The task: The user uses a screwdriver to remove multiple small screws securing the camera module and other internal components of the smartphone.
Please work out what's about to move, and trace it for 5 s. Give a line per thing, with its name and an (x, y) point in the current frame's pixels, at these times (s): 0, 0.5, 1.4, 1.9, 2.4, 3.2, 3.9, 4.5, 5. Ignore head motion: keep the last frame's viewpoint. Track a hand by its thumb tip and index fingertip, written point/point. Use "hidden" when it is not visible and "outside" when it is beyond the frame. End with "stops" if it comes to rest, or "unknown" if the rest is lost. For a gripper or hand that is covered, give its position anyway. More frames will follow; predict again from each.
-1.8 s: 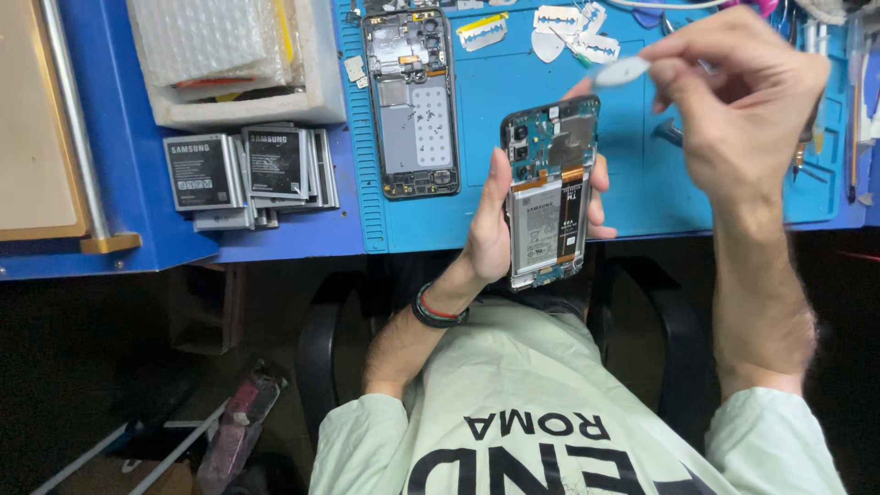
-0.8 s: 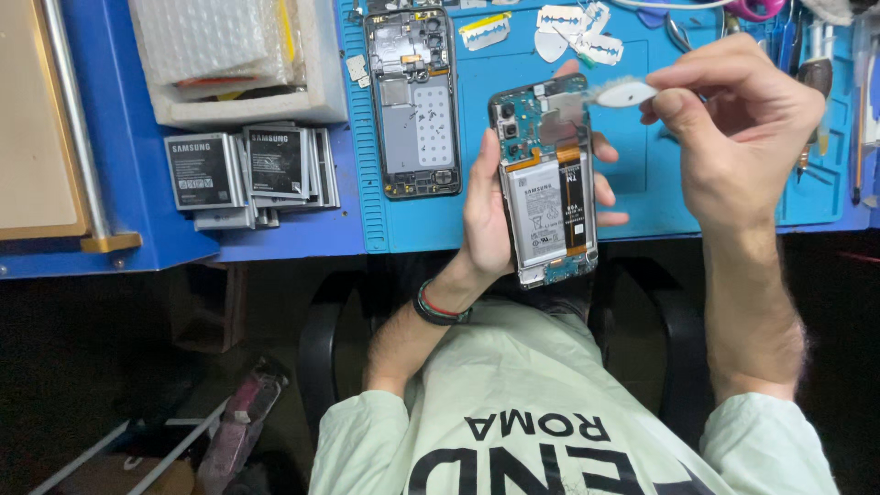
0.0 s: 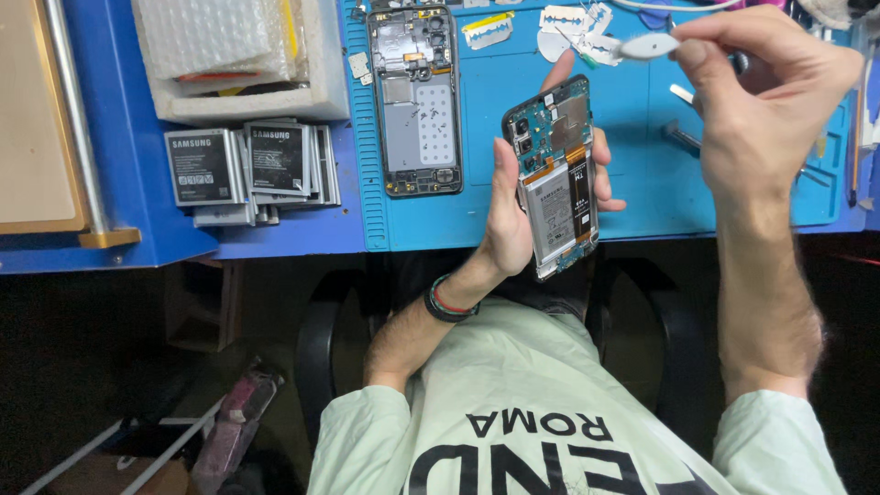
opened smartphone with exposed battery and circuit board: (553, 179) (562, 186) (565, 214) (570, 220) (566, 217) (560, 204) (549, 192) (551, 186) (538, 184)
small white cleaning brush: (667, 44) (577, 122) (592, 134) (647, 59) (591, 163) (671, 68) (597, 148) (600, 149) (680, 57)
left hand: (494, 143)/(554, 75) (504, 151)/(567, 72) (531, 140)/(618, 176) (533, 146)/(619, 144) (529, 142)/(614, 143) (508, 133)/(597, 91) (489, 137)/(575, 92) (486, 130)/(596, 108) (471, 119)/(557, 65)
right hand: (658, 46)/(662, 42) (607, 87)/(613, 85) (610, 105)/(605, 113) (654, 47)/(650, 62) (618, 108)/(619, 126) (688, 46)/(684, 61) (617, 122)/(617, 128) (629, 109)/(634, 120) (696, 47)/(688, 52)

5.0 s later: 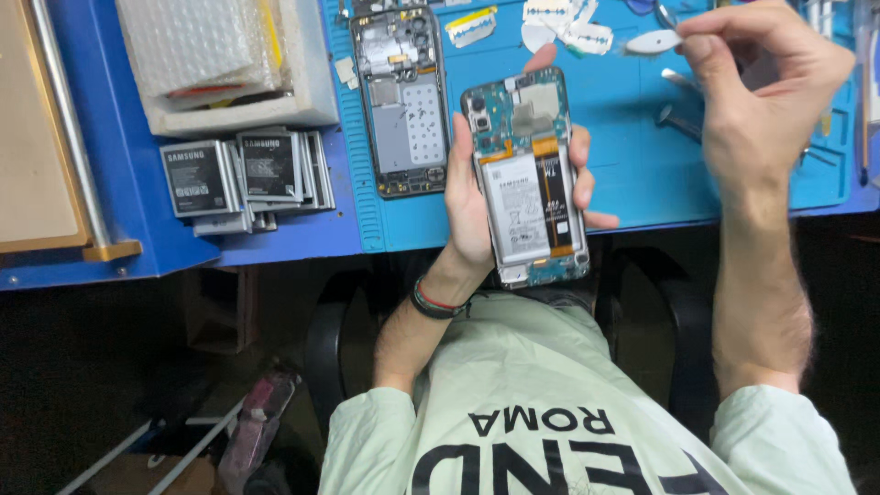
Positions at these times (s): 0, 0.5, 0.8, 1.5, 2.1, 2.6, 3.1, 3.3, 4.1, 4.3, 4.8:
opened smartphone with exposed battery and circuit board: (527, 179) (513, 125) (512, 134) (491, 124) (485, 141) (535, 198) (543, 218) (528, 223) (526, 215) stops
small white cleaning brush: (668, 40) (648, 117) (646, 108) (646, 108) (646, 108) (646, 108) (646, 108) (646, 108) (646, 106) (645, 108) (654, 91)
dark gray precision screwdriver: (692, 131) (692, 131) (692, 131) (692, 131) (692, 131) (692, 131) (692, 131) (692, 131) (670, 148) (673, 166) (673, 166)
left hand: (454, 117)/(540, 56) (507, 84)/(509, 31) (509, 108)/(499, 29) (531, 113)/(456, 27) (520, 121)/(414, 36) (600, 305)/(474, 195) (525, 209)/(538, 133) (526, 201)/(541, 139) (460, 151)/(570, 120) (473, 152)/(572, 126) (472, 154)/(573, 131)
right hand: (683, 29)/(674, 35) (663, 129)/(665, 107) (598, 233)/(633, 143) (602, 221)/(646, 137) (599, 227)/(649, 130) (593, 162)/(580, 138) (582, 171)/(613, 164) (565, 174)/(582, 165) (645, 107)/(659, 96) (646, 104)/(671, 98) (668, 91)/(670, 92)

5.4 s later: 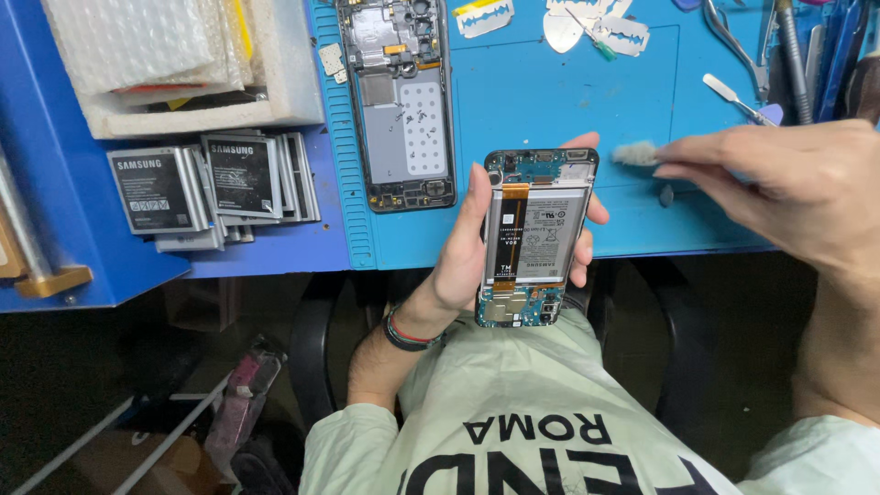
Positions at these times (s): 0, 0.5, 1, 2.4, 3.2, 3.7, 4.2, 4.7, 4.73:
opened smartphone with exposed battery and circuit board: (532, 238) (535, 240) (537, 239) (538, 243) (538, 242) (538, 247) (538, 247) (544, 254) (543, 252)
small white cleaning brush: (655, 154) (653, 149) (679, 100) (616, 139) (612, 117) (615, 123) (658, 115) (621, 169) (611, 181)
left hand: (474, 166)/(589, 139) (487, 169)/(599, 154) (485, 171)/(597, 156) (488, 162)/(607, 199) (490, 163)/(608, 203) (488, 166)/(606, 209) (487, 170)/(605, 182) (495, 184)/(610, 248) (496, 184)/(610, 250)
right hand: (673, 163)/(666, 148) (657, 115)/(666, 129) (681, 106)/(691, 85) (629, 90)/(621, 114) (620, 82)/(614, 101) (629, 89)/(614, 101) (680, 57)/(660, 84) (636, 103)/(626, 129) (626, 121)/(611, 140)

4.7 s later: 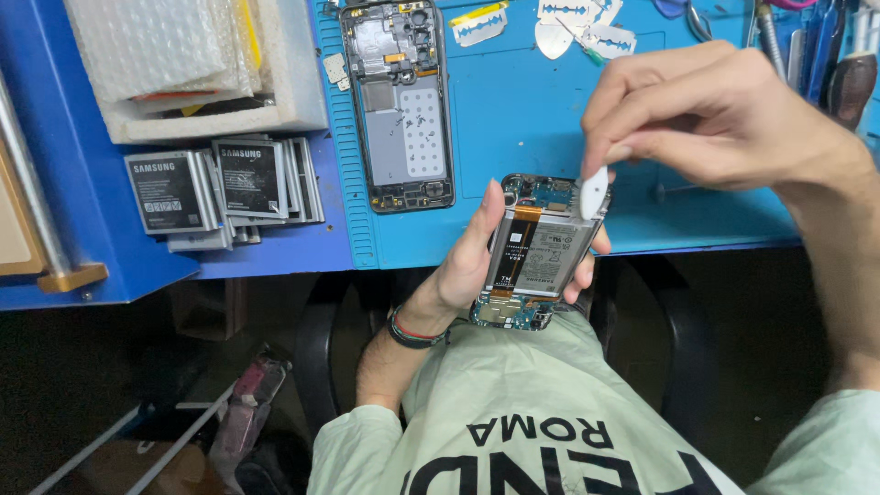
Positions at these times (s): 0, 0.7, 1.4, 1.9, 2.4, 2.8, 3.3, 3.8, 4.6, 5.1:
opened smartphone with exposed battery and circuit board: (538, 252) (536, 255) (534, 256) (542, 271) (550, 249) (561, 259) (551, 259) (550, 255) (538, 249) (545, 250)
small white cleaning brush: (598, 179) (641, 146) (649, 99) (673, 140) (647, 168) (567, 210) (559, 205) (602, 178) (633, 165) (720, 139)
left hand: (491, 186)/(602, 248) (490, 189)/(604, 201) (482, 186)/(595, 176) (481, 241)/(603, 213) (489, 228)/(598, 174) (524, 229)/(610, 230) (503, 213)/(610, 214) (499, 209)/(609, 216) (482, 204)/(603, 209) (473, 215)/(597, 170)
right hand: (611, 123)/(599, 142) (630, 105)/(622, 124) (657, 87)/(651, 110) (698, 96)/(681, 118) (651, 144)/(651, 146) (583, 195)/(574, 184) (579, 187)/(570, 177) (614, 161)/(610, 155) (631, 155)/(627, 149) (725, 129)/(723, 121)

